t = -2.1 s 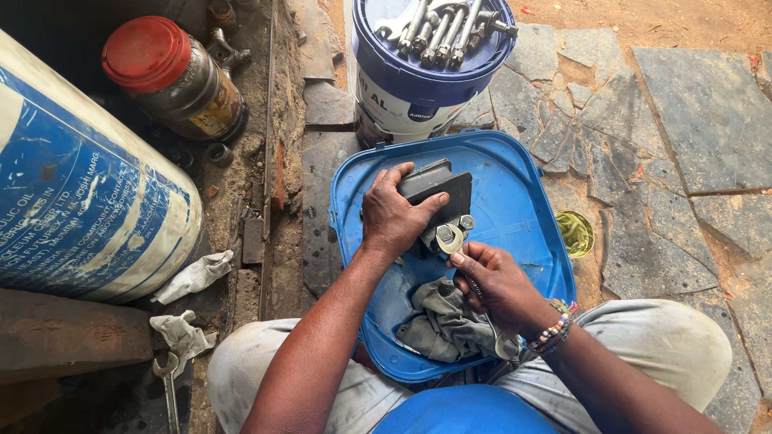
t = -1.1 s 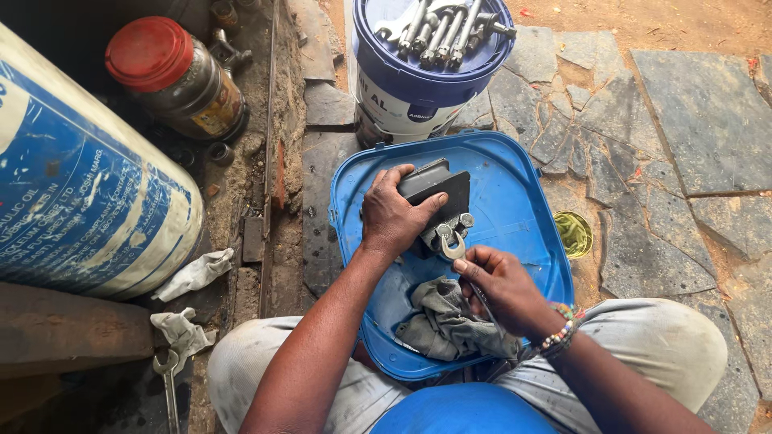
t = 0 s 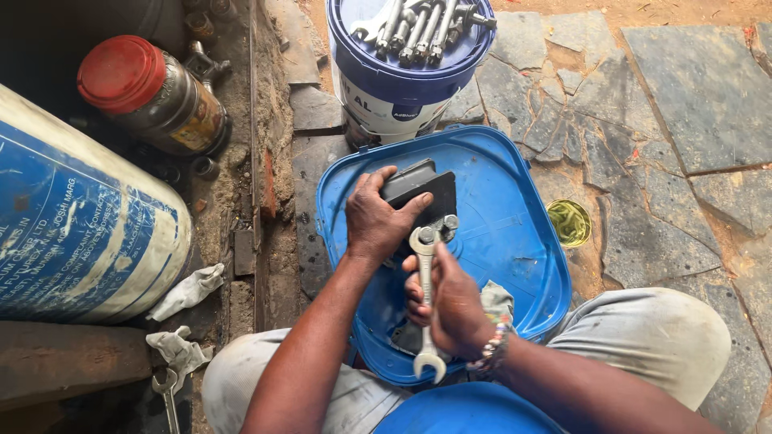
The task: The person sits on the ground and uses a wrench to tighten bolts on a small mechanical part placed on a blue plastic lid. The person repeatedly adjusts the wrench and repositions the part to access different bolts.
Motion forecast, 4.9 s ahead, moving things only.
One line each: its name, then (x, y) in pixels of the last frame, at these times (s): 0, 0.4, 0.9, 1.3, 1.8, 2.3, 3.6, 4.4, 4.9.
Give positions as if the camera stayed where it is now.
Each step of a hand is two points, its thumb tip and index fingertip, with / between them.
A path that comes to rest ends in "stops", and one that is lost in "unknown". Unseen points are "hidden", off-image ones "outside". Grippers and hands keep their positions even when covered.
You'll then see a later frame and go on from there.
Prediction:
silver open-ended wrench: (427, 304) (473, 292) (464, 288) (424, 300) (486, 285) (482, 271) (472, 292) (418, 301) (478, 292)
right hand: (440, 248)/(412, 270) (455, 250)/(452, 269) (439, 248)/(438, 267) (430, 250)/(417, 265) (462, 241)/(459, 275) (444, 238)/(454, 269) (445, 255)/(449, 273) (427, 247)/(413, 265) (456, 251)/(449, 273)

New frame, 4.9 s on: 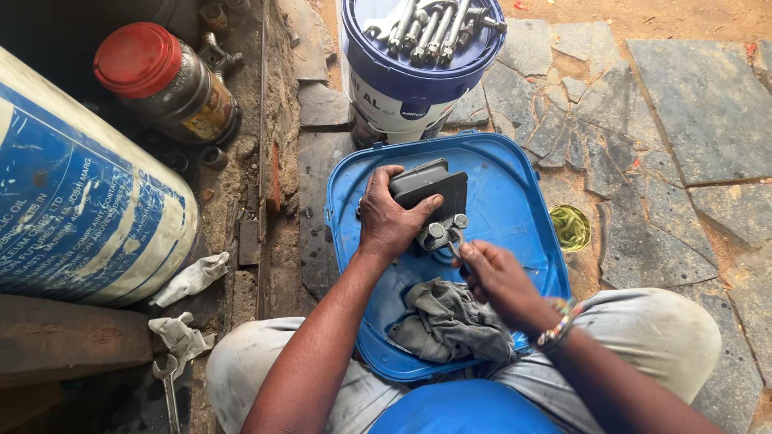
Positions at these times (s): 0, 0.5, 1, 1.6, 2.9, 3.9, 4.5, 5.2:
silver open-ended wrench: (481, 289) (474, 290) (451, 291) (475, 295) (446, 302) (471, 293) (448, 304) (486, 273)
right hand: (461, 249)/(453, 270) (449, 242)/(450, 263) (447, 246)/(442, 266) (459, 252)/(459, 285) (452, 254)/(430, 277) (452, 262)/(451, 280) (445, 262)/(434, 288) (453, 247)/(464, 275)

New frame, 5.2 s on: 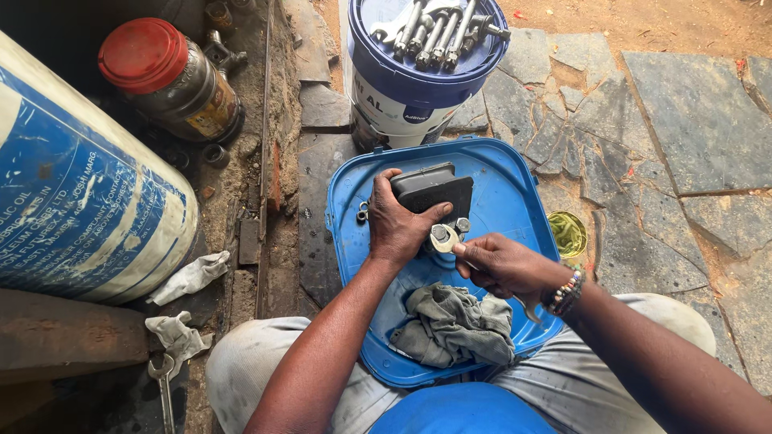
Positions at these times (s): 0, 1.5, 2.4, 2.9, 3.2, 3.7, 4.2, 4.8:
silver open-ended wrench: (489, 276) (497, 258) (455, 291) (500, 276) (496, 267) (484, 285) (472, 293) (491, 298)
dark metal mechanical part with bolts: (433, 204) (434, 204) (428, 198) (429, 201) (429, 199) (438, 207) (442, 209) (446, 215)
left hand: (452, 208)/(401, 173) (452, 206)/(402, 171) (445, 197)/(389, 168) (438, 198)/(394, 172) (439, 198)/(396, 171) (448, 213)/(413, 155) (460, 214)/(423, 167) (469, 220)/(440, 178)
right hand: (456, 249)/(467, 277) (458, 241)/(479, 270) (458, 245)/(431, 270) (473, 250)/(466, 265) (458, 243)/(459, 258) (463, 264)/(453, 281) (462, 276)/(457, 291) (472, 283)/(459, 304)

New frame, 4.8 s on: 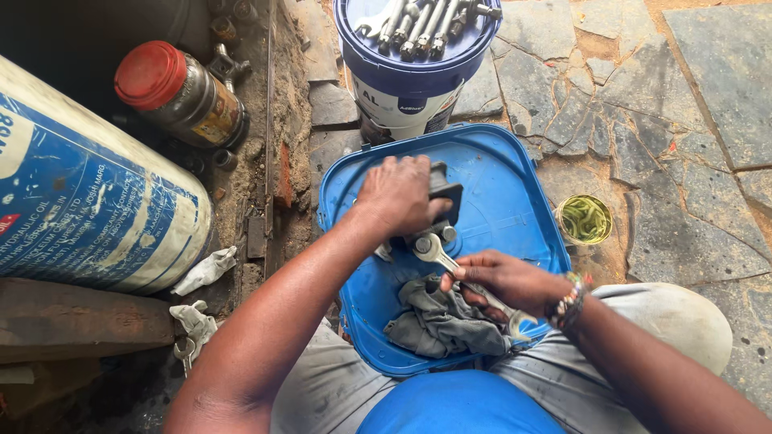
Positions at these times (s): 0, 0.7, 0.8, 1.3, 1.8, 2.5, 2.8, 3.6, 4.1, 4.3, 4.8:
silver open-ended wrench: (473, 286) (463, 281) (462, 285) (450, 290) (496, 259) (471, 271) (468, 268) (439, 292) (460, 291) (480, 276) (469, 279)
left hand: (449, 209)/(421, 168) (452, 207)/(417, 164) (454, 211)/(419, 170) (458, 198)/(414, 162) (451, 188)/(403, 157) (459, 200)/(412, 170) (458, 198)/(412, 169) (466, 204)/(420, 172) (462, 196)/(411, 163) stops
right hand: (454, 272)/(442, 293) (445, 282)/(441, 288) (444, 289)/(444, 292) (444, 270)/(427, 288) (466, 249)/(470, 255) (458, 262)/(456, 281) (456, 259)/(453, 281) (431, 269)/(426, 285) (453, 275)/(447, 295) (463, 259)/(465, 279) (451, 260)/(459, 279)

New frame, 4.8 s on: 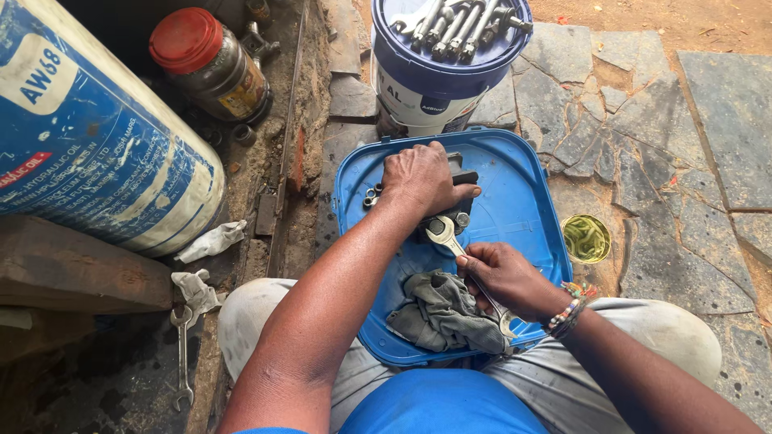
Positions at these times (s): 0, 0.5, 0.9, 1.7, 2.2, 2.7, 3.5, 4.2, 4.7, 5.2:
silver open-ended wrench: (475, 278) (449, 289) (449, 298) (480, 277) (474, 277) (434, 284) (485, 278) (448, 287) (467, 293) (482, 284)
left hand: (479, 196)/(432, 162) (486, 203)/(446, 173) (485, 201)/(441, 166) (476, 182)/(423, 156) (478, 183)/(425, 154) (484, 183)/(432, 146) (485, 191)/(433, 158) (492, 201)/(450, 161) (486, 197)/(441, 160) (483, 196)/(437, 159)
right hand: (460, 258)/(465, 278) (453, 256)/(440, 275) (461, 263)/(438, 289) (460, 251)/(464, 272) (457, 252)/(457, 270) (439, 238)/(421, 254) (462, 248)/(467, 269) (455, 246)/(435, 261) (466, 259)/(449, 277) (457, 253)/(461, 273)

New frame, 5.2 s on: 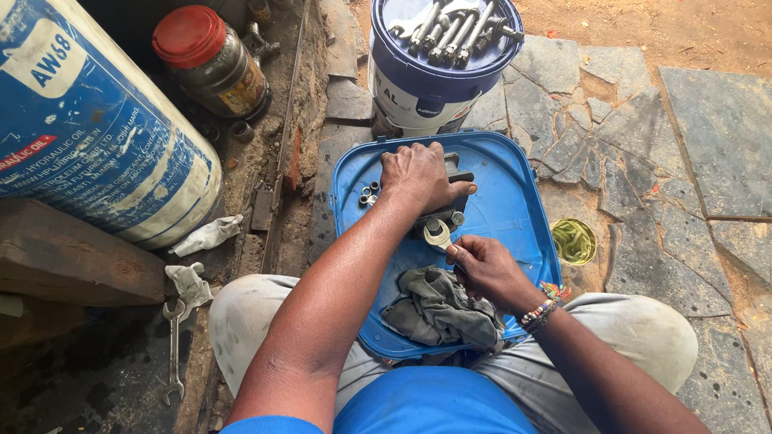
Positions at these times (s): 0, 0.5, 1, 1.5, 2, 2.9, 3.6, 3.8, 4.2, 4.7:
silver open-ended wrench: (473, 278) (460, 282) (406, 278) (474, 282) (484, 269) (462, 278) (465, 285) (475, 291) (466, 276) (458, 280)
right hand: (449, 249)/(453, 268) (446, 258)/(445, 277) (432, 246)/(415, 262) (459, 249)/(454, 266) (463, 245)/(464, 264) (452, 251)/(450, 267) (454, 256)/(443, 277) (455, 261)/(457, 276) (446, 248)/(448, 263) (442, 258)/(441, 272)

